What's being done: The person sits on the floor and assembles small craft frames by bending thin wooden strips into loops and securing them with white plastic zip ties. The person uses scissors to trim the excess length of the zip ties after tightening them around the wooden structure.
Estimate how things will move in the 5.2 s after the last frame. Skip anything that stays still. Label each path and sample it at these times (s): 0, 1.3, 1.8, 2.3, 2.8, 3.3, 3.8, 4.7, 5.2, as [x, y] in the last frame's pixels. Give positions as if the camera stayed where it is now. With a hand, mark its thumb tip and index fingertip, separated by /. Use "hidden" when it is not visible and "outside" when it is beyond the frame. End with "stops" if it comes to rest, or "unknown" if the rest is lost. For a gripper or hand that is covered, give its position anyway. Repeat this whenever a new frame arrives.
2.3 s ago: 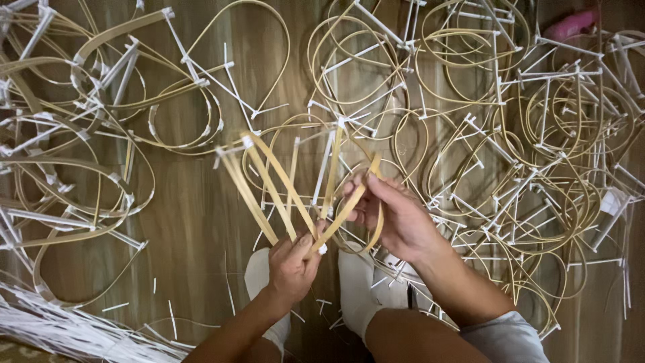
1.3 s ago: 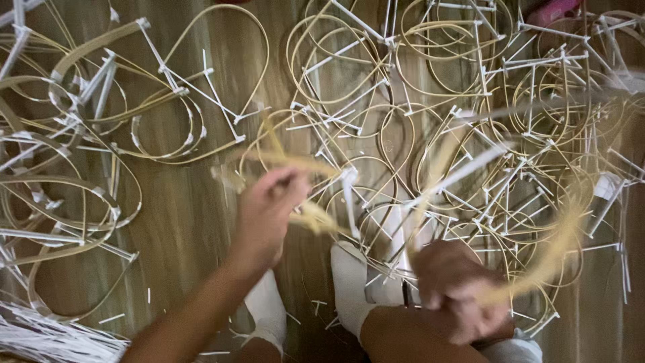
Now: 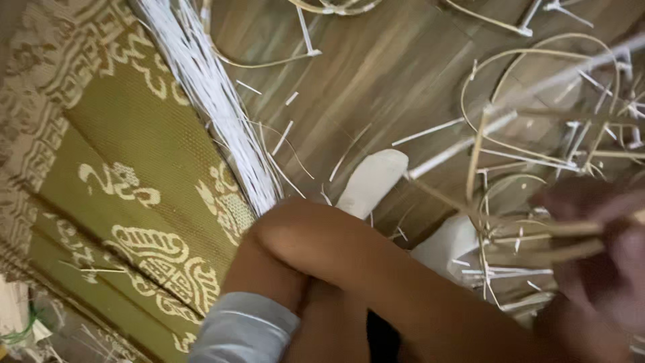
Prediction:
bunch of bent wooden strip loops with white ties: [524, 207] [490, 137] [487, 141] [462, 159] [451, 145] [409, 148] [418, 156] [424, 160] [426, 158]
left hand: [547, 261]/[559, 244] [466, 187]/[483, 172] [452, 178]/[476, 159] [465, 157]/[476, 162] [420, 144]/[420, 157] [372, 125]/[360, 145] [400, 157]/[392, 161] [407, 162]/[398, 164] [409, 160]/[405, 163]
right hand: [631, 231]/[590, 237] [471, 183]/[443, 160] [523, 151]/[593, 89] [480, 137]/[469, 113] [485, 140]/[485, 125] [425, 170]/[422, 141] [438, 172]/[430, 153] [440, 180]/[432, 156] [437, 175]/[429, 152]

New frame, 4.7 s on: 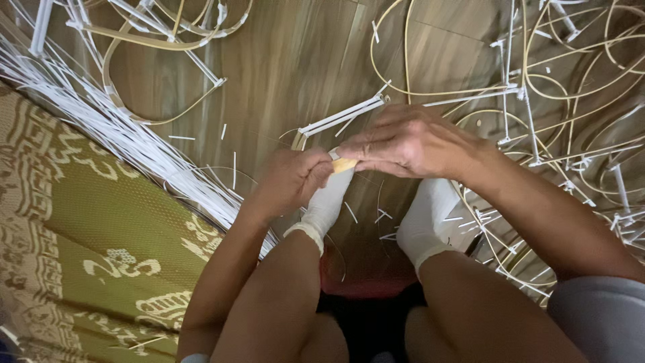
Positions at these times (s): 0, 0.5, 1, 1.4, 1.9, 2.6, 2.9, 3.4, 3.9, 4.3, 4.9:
bunch of bent wooden strip loops with white ties: [343, 159] [342, 157] [348, 153] [311, 112] [253, 60] [123, 96] [138, 129] outside outside outside hidden
black scissors: [474, 245] [474, 245] [474, 245] [474, 245] [472, 250] [487, 245] [501, 303] [584, 347] [540, 351] [543, 346] [566, 317]
left hand: [331, 166]/[326, 170] [331, 164]/[331, 167] [332, 159]/[329, 165] [245, 157]/[248, 174] [55, 211]/[100, 240] [69, 242]/[71, 265] [78, 248]/[75, 285] outside unknown
right hand: [362, 175]/[343, 156] [355, 172]/[338, 153] [356, 169]/[339, 144] [513, 195]/[503, 197] [465, 271]/[481, 270] [493, 263]/[489, 262] [494, 319]/[501, 313] outside/[618, 361] outside/[499, 322] outside/[506, 316] [519, 335]/[514, 274]

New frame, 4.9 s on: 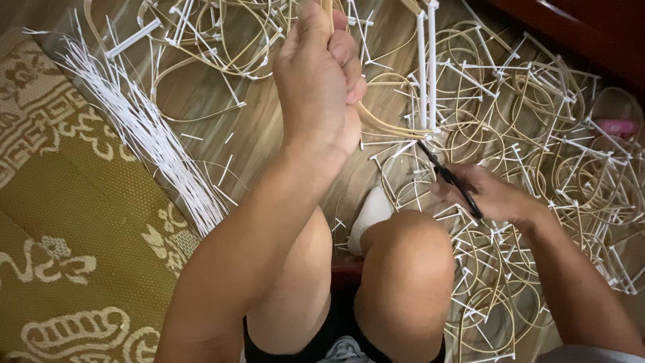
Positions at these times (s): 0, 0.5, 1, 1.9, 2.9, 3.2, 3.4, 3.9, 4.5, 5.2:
bunch of bent wooden strip loops with white ties: [385, 69] [388, 64] [357, 55] [325, 152] [320, 163] [321, 170] [324, 172] [255, 133] [158, 132] [167, 130]
black scissors: [450, 178] [454, 175] [437, 198] [395, 226] stops
long white plastic tie: hidden hidden hidden hidden hidden hidden hidden hidden [214, 207] [325, 111]
left hand: outside/[341, 24] outside/[339, 17] [330, 29]/[342, 60] [323, 159]/[317, 169] [316, 168]/[317, 171] [317, 174]/[314, 183] [319, 174]/[319, 186] [236, 166]/[243, 165] [142, 166]/[149, 167] [156, 170]/[169, 175]
right hand: [433, 188]/[427, 184] [434, 183]/[444, 199] [430, 208]/[424, 197] [381, 164]/[377, 149] [336, 164]/[335, 160] [340, 167]/[338, 166] [345, 168]/[341, 166] [319, 133]/[312, 124] [209, 192]/[199, 182] [309, 118]/[312, 123]

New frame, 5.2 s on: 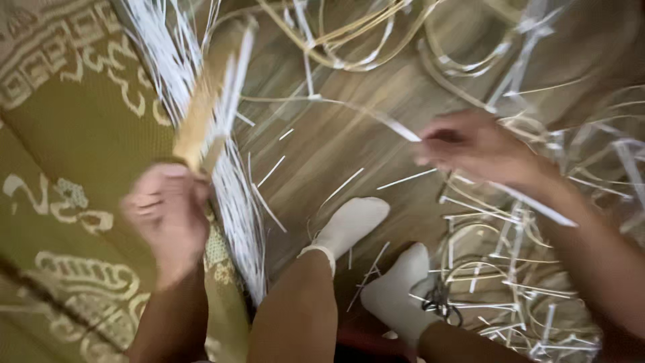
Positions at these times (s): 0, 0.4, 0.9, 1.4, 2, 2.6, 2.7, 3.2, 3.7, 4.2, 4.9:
bunch of bent wooden strip loops with white ties: [210, 106] [44, 137] [82, 119] [113, 130] [120, 127] [131, 132] [135, 133] [148, 141] [241, 218] hidden hidden
long white plastic tie: [443, 151] [387, 183] hidden hidden hidden hidden hidden hidden hidden hidden hidden
long white plastic tie: hidden hidden hidden hidden hidden [233, 155] [235, 150] [252, 123] outside hidden outside
left hand: [179, 170]/[195, 179] [47, 235]/[95, 234] [91, 220]/[129, 230] [106, 219]/[139, 222] [112, 217]/[139, 220] [125, 212]/[149, 210] [127, 212]/[149, 210] [140, 209]/[162, 209] [183, 287]/[208, 288] outside unknown
right hand: [415, 153]/[413, 155] [359, 162]/[359, 146] [235, 157]/[236, 152] [231, 154]/[231, 150] [230, 150]/[235, 140] [227, 148]/[227, 144] [233, 148]/[231, 144] [250, 131]/[248, 131] outside unknown

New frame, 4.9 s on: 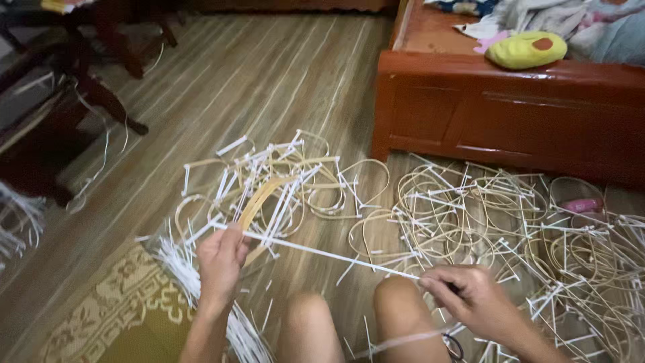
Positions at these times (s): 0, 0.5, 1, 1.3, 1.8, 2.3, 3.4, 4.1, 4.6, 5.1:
bunch of bent wooden strip loops with white ties: [264, 204] [290, 205] [349, 235] [335, 224] [340, 274] [339, 298] [338, 306] [266, 236] [286, 256] [287, 260]
long white plastic tie: [338, 257] [352, 252] [339, 271] [351, 275] [371, 268] [339, 298] [349, 313] [370, 242] [351, 259] [361, 264]
left hand: [235, 226]/[249, 242] [253, 231]/[265, 243] [326, 256]/[330, 271] [309, 244]/[313, 258] [319, 284]/[316, 303] [329, 299]/[325, 318] [332, 316]/[316, 328] [215, 262]/[222, 276] [241, 298]/[250, 305] [238, 304]/[247, 310]
right hand: [423, 284]/[419, 283] [434, 286]/[426, 252] [344, 282]/[337, 288] [365, 295]/[359, 307] [371, 278]/[367, 263] [351, 312]/[343, 291] [358, 321]/[348, 303] [366, 256]/[361, 239] [351, 269]/[348, 259] [361, 282]/[361, 277]

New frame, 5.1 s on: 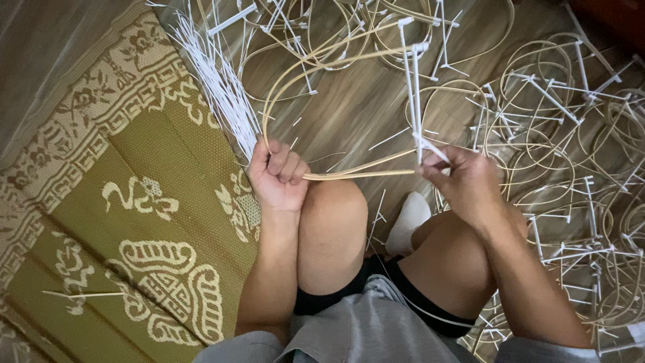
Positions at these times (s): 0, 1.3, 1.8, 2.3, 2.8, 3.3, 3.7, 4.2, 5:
bunch of bent wooden strip loops with white ties: [338, 106] [366, 120] [431, 250] [418, 238] [384, 228] [418, 240] [419, 238] [418, 233] [412, 231]
long white plastic tie: [433, 149] [478, 149] [459, 262] [437, 251] [442, 247] [439, 257] [438, 253] [435, 247] [431, 249]
left hand: [260, 139]/[271, 152] [240, 189]/[260, 213] [414, 262]/[417, 265] [408, 245]/[388, 250] [347, 201]/[345, 202] [399, 254]/[384, 253] [400, 252]/[385, 254] [402, 242]/[382, 254] [402, 222]/[386, 237]
right hand: [422, 171]/[425, 164] [458, 169]/[469, 148] [448, 275]/[456, 242] [440, 252]/[436, 228] [446, 246]/[440, 221] [449, 253]/[444, 230] [452, 254]/[445, 230] [447, 248]/[440, 227] [443, 248]/[437, 223]

